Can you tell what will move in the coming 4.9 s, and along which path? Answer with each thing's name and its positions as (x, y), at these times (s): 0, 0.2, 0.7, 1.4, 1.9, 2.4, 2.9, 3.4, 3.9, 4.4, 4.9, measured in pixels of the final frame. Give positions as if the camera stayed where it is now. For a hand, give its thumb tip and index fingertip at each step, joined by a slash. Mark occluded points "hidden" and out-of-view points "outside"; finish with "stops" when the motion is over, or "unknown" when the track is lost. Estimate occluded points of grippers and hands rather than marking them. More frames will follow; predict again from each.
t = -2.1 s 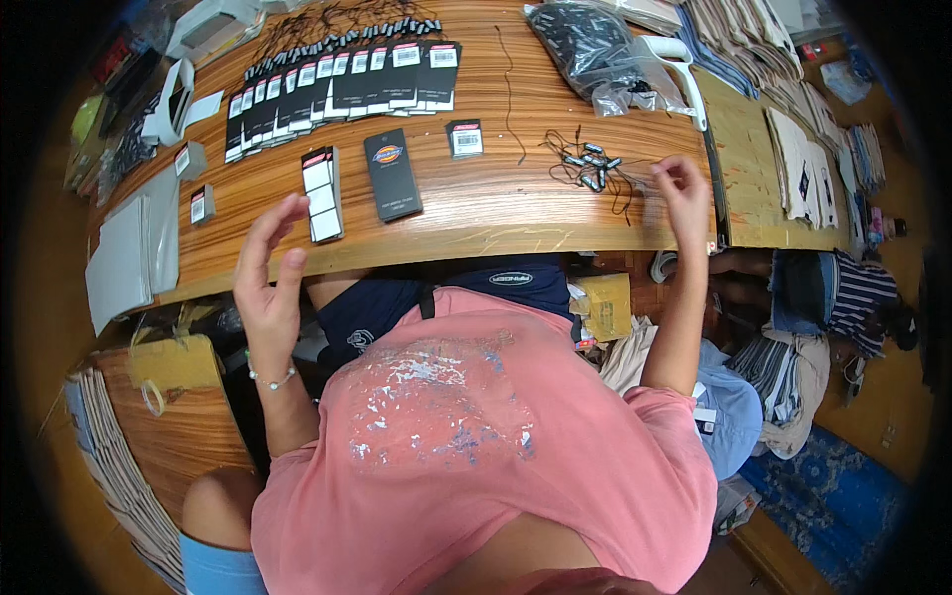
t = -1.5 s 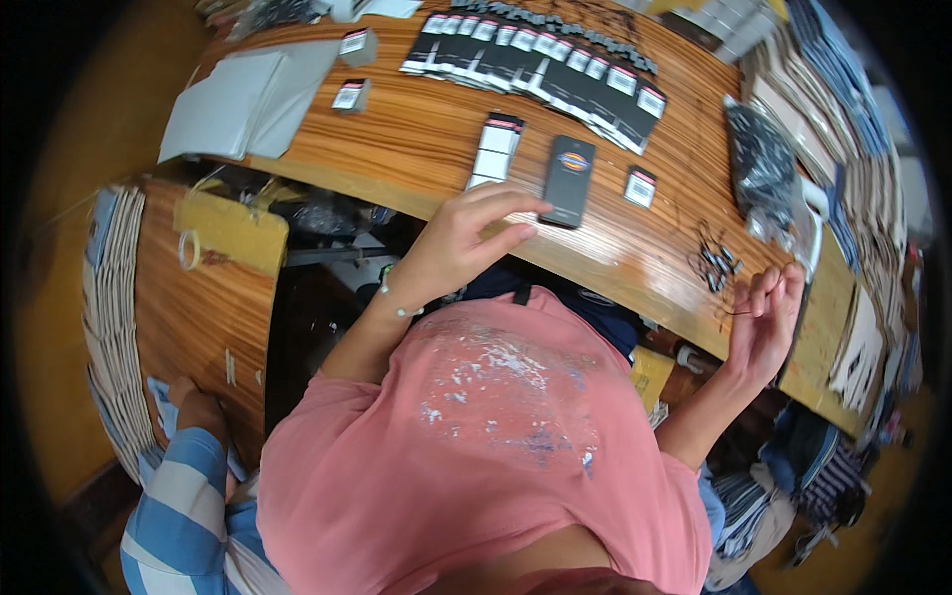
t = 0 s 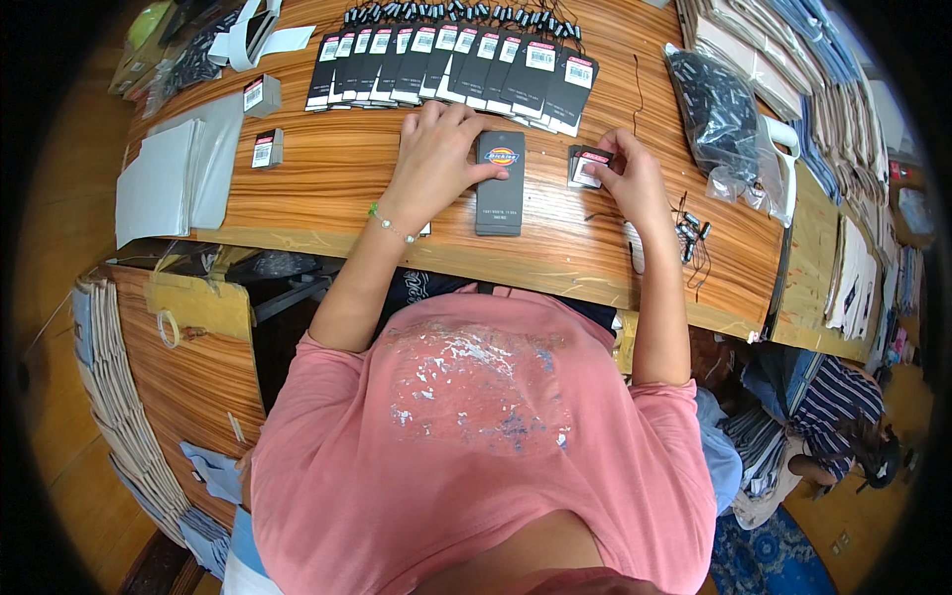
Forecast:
black Dickies hang tag: (500, 183) (501, 175) (539, 211) (528, 224) (550, 200) (556, 211) (554, 223) (568, 226) (585, 229) (568, 206) (594, 193)
small barcode tag: (591, 168) (589, 171) (561, 186) (536, 198) (558, 185) (565, 193) (568, 197) hidden hidden hidden hidden
black string with plastic seal: (604, 217) (609, 217) (653, 240) (620, 224) (598, 214) hidden hidden hidden hidden hidden (595, 234)
left hand: (502, 171)/(488, 126) (505, 166)/(494, 129) (531, 185)/(529, 143) (515, 193)/(520, 146) (534, 188)/(540, 162) (548, 198)/(552, 170) (555, 198)/(561, 175) (568, 225)/(583, 202) (571, 287)/(595, 283) (558, 215)/(573, 184) (560, 223)/(583, 198)
right hand: (588, 168)/(600, 151) (589, 170)/(597, 156) (637, 186)/(659, 141) (595, 220)/(599, 216) (605, 212)/(609, 211) (587, 195)/(592, 191) (589, 197)/(592, 192) (600, 213)/(610, 215) (590, 274)/(619, 298) (594, 210)/(609, 208) (598, 203)/(615, 180)

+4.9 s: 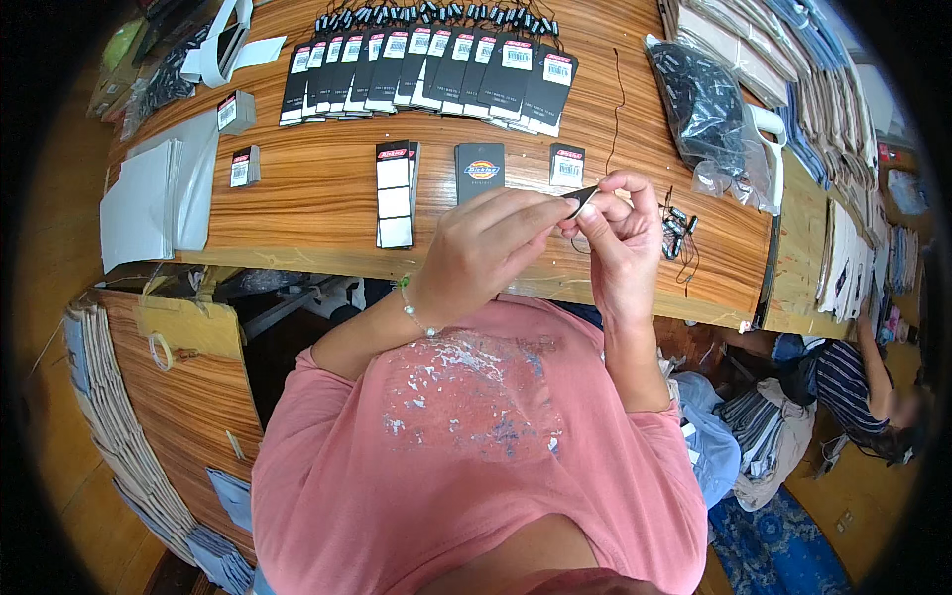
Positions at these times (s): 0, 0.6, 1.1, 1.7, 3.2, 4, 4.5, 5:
black Dickies hang tag: (577, 199) (584, 223) (590, 245) (570, 259) (579, 263) (568, 262) (537, 200) (565, 240)
long white label tag: (394, 193) (394, 193) (394, 193) (461, 199) (599, 208) (515, 142) (544, 173) (522, 168)
black string with plastic seal: (580, 241) (588, 232) (605, 240) (575, 236) hidden hidden (612, 189) (587, 208)
left hand: (544, 231)/(566, 205) (548, 250)/(575, 241) (411, 161)/(401, 115) (463, 188)/(447, 157) (571, 232)/(584, 211) (552, 226)/(572, 221) (512, 184)/(527, 175) (511, 179)/(503, 178)
right hand: (582, 208)/(599, 184) (621, 194)/(613, 186) (660, 243)/(661, 214) (593, 241)/(605, 220) (602, 214)/(617, 177) (610, 193)/(596, 188) (706, 190)/(694, 177) (708, 237)/(688, 215)

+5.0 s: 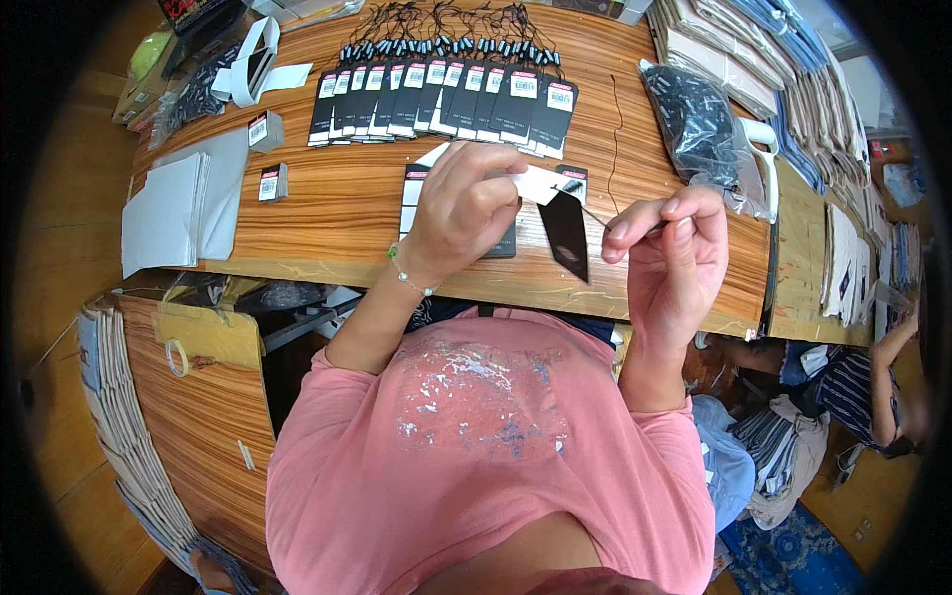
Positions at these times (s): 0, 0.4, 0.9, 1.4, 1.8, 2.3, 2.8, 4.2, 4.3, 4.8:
black Dickies hang tag: (565, 234) (560, 291) (596, 246) (588, 204) (569, 201) (558, 199) (532, 211) (592, 205) (585, 217) (558, 187)
small barcode tag: hidden hidden hidden hidden (584, 220) (577, 194) (583, 243) (590, 217) (591, 215) (580, 208)
long white label tag: (528, 181) (566, 200) hidden hidden hidden hidden hidden hidden hidden hidden
black string with plastic seal: (583, 205) (608, 193) (617, 186) (624, 180) (630, 175) (611, 179) (602, 199) (561, 197) (553, 187) (555, 156)
left hand: (519, 192)/(512, 188) (550, 212)/(546, 191) (600, 278)/(610, 190) (607, 230)/(601, 169) (582, 217)/(590, 167) (567, 208)/(589, 170) (557, 216)/(564, 198) (558, 209)/(560, 192) (557, 202)/(561, 184) (556, 170)/(560, 139)
right hand: (688, 221)/(669, 205) (692, 202)/(673, 182) (664, 197)/(649, 179) (670, 174)/(658, 158) (722, 162)/(708, 147) (690, 151)/(678, 142) (683, 156)/(671, 148) (699, 166)/(688, 156) (698, 167)/(687, 157) (629, 172)/(623, 154)

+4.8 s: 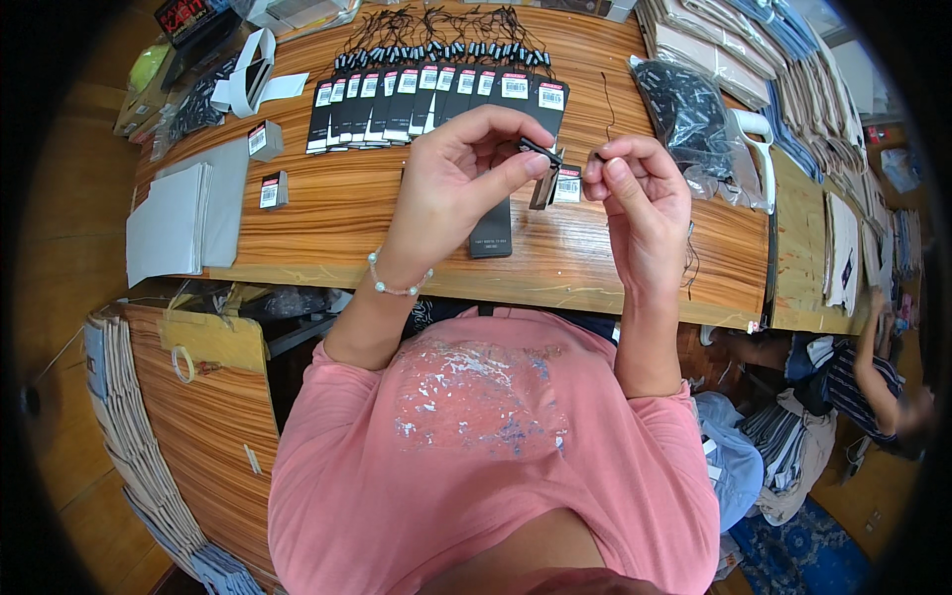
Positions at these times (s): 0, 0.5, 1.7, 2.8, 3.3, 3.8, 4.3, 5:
black Dickies hang tag: (544, 181) (554, 198) (578, 253) (554, 257) (546, 109) (527, 110) stops
small barcode tag: (568, 201) (556, 194) hidden (557, 234) (558, 84) (535, 85) stops
black string with plastic seal: (540, 152) (557, 158) (571, 210) (526, 158) (549, 26) (537, 34) (538, 56) hidden
left hand: (541, 165)/(544, 135) (556, 170)/(557, 136) (568, 209)/(578, 195) (523, 150)/(534, 145) outside outside (516, 22)/(513, 2) (483, 207)/(464, 168)
right hand: (614, 163)/(608, 146) (594, 173)/(604, 159) (583, 229)/(602, 204) (556, 230)/(556, 200) (552, 79)/(551, 64) (533, 85)/(540, 69) (568, 119)/(576, 106) (575, 187)/(580, 164)

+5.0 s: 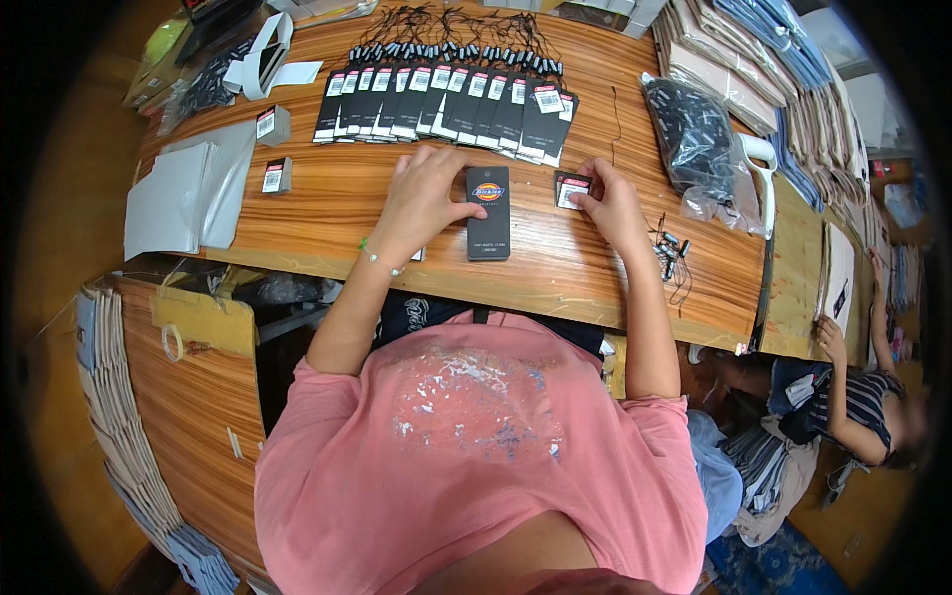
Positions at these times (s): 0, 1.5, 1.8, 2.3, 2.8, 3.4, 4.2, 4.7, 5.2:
black Dickies hang tag: (488, 213) (458, 223) (483, 228) (486, 230) (503, 247) (575, 304) (554, 296) (544, 226) (540, 205)
small barcode tag: (574, 190) (450, 205) (478, 209) (480, 213) (503, 227) (593, 294) (563, 283) (546, 217) (544, 197)
black string with plastic seal: hidden (673, 243) (672, 259) (657, 246) (700, 237) (613, 263) (575, 245) (630, 250) (586, 220)
left hand: (484, 210)/(468, 170) (437, 202)/(434, 180) (461, 206)/(459, 182) (466, 210)/(465, 187) (488, 224)/(492, 201) (591, 294)/(599, 283) (555, 284)/(567, 266) (535, 218)/(541, 195) (535, 200)/(536, 175)
right hand: (576, 198)/(583, 175) (682, 247)/(685, 241) (677, 262)/(680, 256) (666, 248)/(669, 242) (710, 241)/(710, 240) (625, 269)/(627, 249) (686, 291)/(696, 249) (650, 233)/(651, 202) (584, 224)/(597, 199)

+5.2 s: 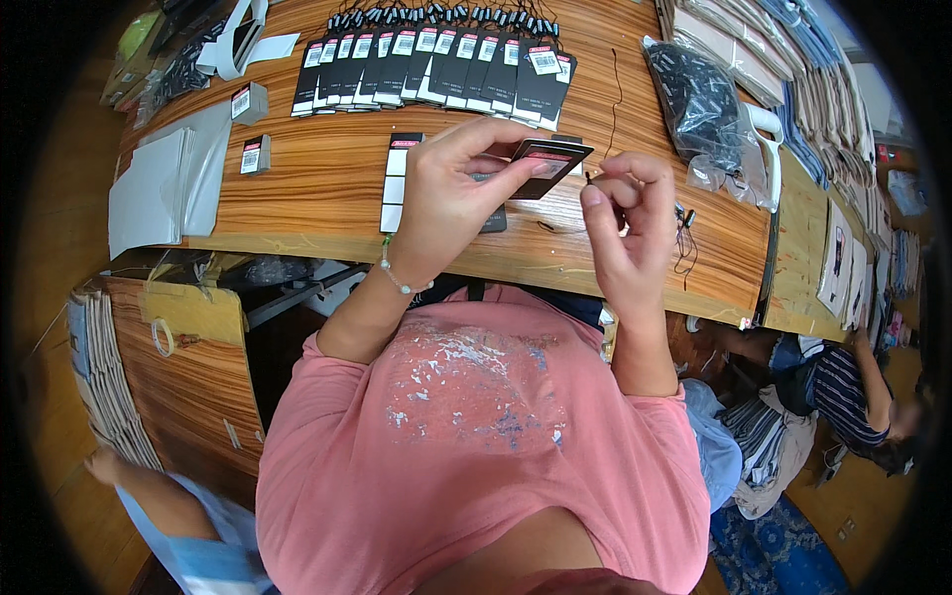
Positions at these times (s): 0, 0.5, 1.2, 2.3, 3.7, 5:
black Dickies hang tag: (540, 171) (542, 177) (572, 165) (541, 224) (542, 218) (555, 228)
black string with plastic seal: (592, 187) (561, 220) (559, 217) (555, 227) (572, 221) (563, 196)
long white label tag: (399, 181) (399, 181) (399, 181) (399, 181) (388, 178) (518, 204)
left hand: (534, 165)/(535, 138) (543, 174)/(545, 148) (557, 197)/(559, 173) (541, 219)/(546, 190) (389, 144)/(378, 122) (546, 204)/(549, 183)
right hand: (589, 192)/(605, 164) (572, 175)/(584, 155) (580, 168)/(590, 144) (686, 171)/(684, 148) (578, 205)/(578, 195) (577, 201)/(583, 207)

